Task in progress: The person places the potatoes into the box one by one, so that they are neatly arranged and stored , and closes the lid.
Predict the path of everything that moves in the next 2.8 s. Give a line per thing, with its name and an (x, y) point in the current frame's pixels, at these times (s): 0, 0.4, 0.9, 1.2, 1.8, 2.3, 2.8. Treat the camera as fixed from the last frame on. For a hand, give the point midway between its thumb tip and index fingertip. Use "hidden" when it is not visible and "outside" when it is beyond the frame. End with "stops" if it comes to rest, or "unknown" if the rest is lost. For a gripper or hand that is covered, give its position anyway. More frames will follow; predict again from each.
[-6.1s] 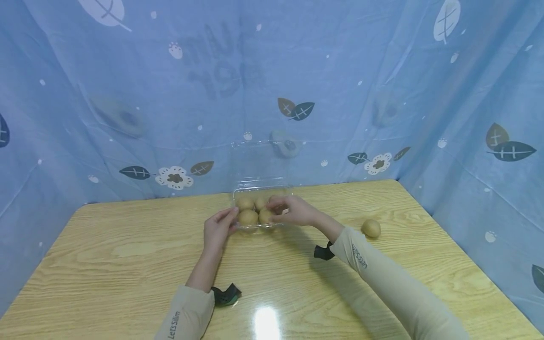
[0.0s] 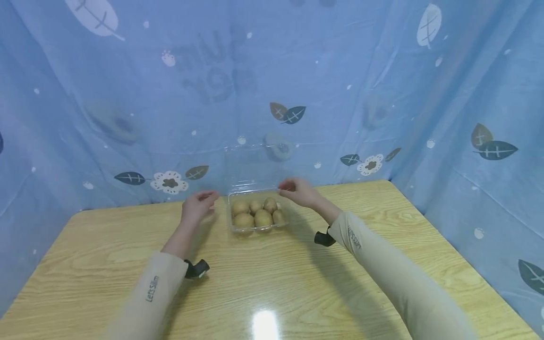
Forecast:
left hand: (216, 193) (218, 163) (224, 157) (225, 169) (230, 213) (231, 223) (234, 233)
right hand: (280, 191) (286, 162) (282, 154) (291, 164) (295, 202) (297, 219) (295, 223)

